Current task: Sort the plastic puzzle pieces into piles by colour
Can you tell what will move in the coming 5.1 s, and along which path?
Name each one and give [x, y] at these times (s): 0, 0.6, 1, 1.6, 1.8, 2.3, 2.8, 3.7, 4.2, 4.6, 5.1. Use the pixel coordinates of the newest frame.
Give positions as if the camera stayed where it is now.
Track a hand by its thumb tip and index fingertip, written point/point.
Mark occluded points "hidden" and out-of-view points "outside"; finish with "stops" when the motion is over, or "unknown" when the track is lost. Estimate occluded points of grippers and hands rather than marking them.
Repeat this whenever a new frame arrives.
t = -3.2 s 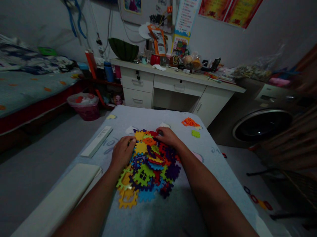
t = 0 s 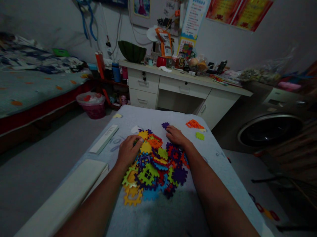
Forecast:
purple toothed piece: [169, 147] [169, 147] [169, 142] [175, 124] [173, 121] [169, 125] stops
purple square frame piece: [181, 148] [181, 148] [181, 148] [181, 148] [181, 148] [181, 148] [181, 148] [180, 141] [179, 125] [173, 125] [172, 125]
right hand: [166, 134]/[164, 131] [172, 140]/[168, 140] [173, 141]/[169, 141] [177, 126]/[176, 123] [176, 129]/[173, 121] [173, 134]/[170, 125] [182, 137]/[180, 136] [180, 139]/[182, 137] [181, 126]/[181, 126] [178, 129]/[176, 127] [177, 130]/[174, 128]

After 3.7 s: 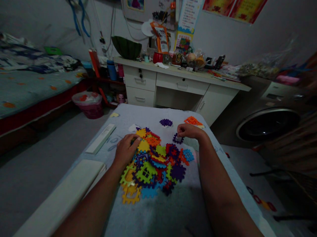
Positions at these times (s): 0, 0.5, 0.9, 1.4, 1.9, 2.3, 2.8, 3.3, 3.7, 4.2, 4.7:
purple square frame piece: [178, 138] [177, 122] [171, 123] [170, 123] [170, 123] [170, 123] [170, 123] hidden hidden hidden hidden
purple ring gear piece: hidden hidden hidden [173, 150] [174, 152] [175, 152] [175, 135] [173, 121] stops
left hand: [139, 139]/[140, 138] [139, 138]/[140, 138] [139, 139]/[140, 138] [139, 139]/[140, 139] [139, 139]/[140, 139] [140, 140]/[140, 139] [140, 140]/[139, 136] [142, 141]/[141, 137] [143, 142]/[143, 138] [148, 146]/[148, 140] [145, 143]/[147, 140]
right hand: [178, 136]/[180, 134] [179, 124]/[179, 123] [176, 126]/[174, 125] [175, 127]/[172, 126] [178, 151]/[172, 147] [178, 154]/[174, 151] [177, 134]/[178, 131] [180, 123]/[177, 121] [181, 129]/[178, 126] [176, 150]/[173, 146] [176, 151]/[174, 150]

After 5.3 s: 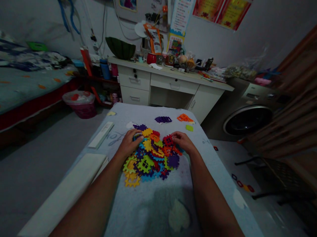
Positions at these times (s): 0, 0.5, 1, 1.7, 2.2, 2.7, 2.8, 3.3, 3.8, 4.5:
red square window piece: [168, 140] [194, 136] [194, 139] stops
solid purple gear piece: hidden [168, 141] [168, 141] [167, 141] [170, 139] [174, 135] [173, 134] [171, 129] [162, 121] [161, 121]
right hand: [172, 139]/[171, 137] [197, 134]/[196, 133] [199, 140]/[198, 138] [170, 145]/[169, 139] [173, 140]/[170, 142] [178, 135]/[175, 131] [178, 135]/[175, 132] [175, 131]/[176, 126] [165, 124]/[166, 121] [158, 134]/[156, 130]

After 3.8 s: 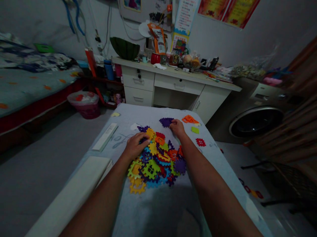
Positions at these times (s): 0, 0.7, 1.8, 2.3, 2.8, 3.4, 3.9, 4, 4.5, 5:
solid red square piece: [160, 136] [160, 136] [208, 142] [204, 143] stops
left hand: [149, 141]/[149, 138] [149, 141]/[148, 140] [141, 140]/[144, 133] [141, 140]/[144, 134] [141, 140]/[145, 135] [141, 140]/[145, 134] [141, 139]/[141, 131] [141, 139]/[140, 129] [143, 140]/[145, 133] unknown
right hand: [170, 126]/[171, 122] [163, 136]/[160, 132] [211, 141]/[210, 139] [206, 141]/[208, 138] [200, 143]/[203, 139] [163, 134]/[160, 132] unknown

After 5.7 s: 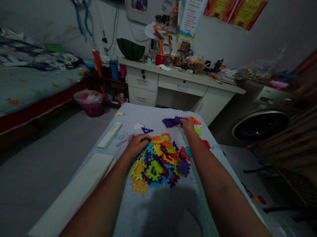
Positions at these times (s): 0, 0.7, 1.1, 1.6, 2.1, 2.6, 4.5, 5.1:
orange square window piece: [166, 138] [166, 138] [166, 137] [169, 133] [189, 120] [197, 123] [194, 121] [194, 121]
right hand: [179, 119]/[182, 118] [178, 123]/[178, 120] [170, 136]/[167, 135] [173, 133]/[171, 131] [190, 121]/[190, 120] [203, 123]/[202, 120] [199, 122]/[199, 119] [199, 135]/[196, 129]

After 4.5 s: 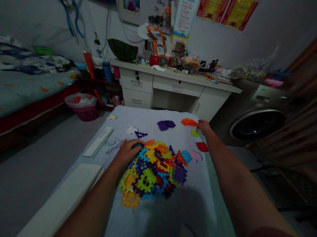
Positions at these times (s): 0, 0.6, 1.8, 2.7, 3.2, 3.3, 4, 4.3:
purple triangle piece: [141, 135] [141, 135] [141, 135] [149, 124] [162, 124] stops
right hand: [195, 123]/[196, 120] [196, 137]/[193, 130] [183, 141]/[181, 135] [155, 126]/[152, 126] [167, 125]/[165, 124] [167, 125]/[166, 124] [154, 144]/[152, 142] [159, 144]/[155, 136]

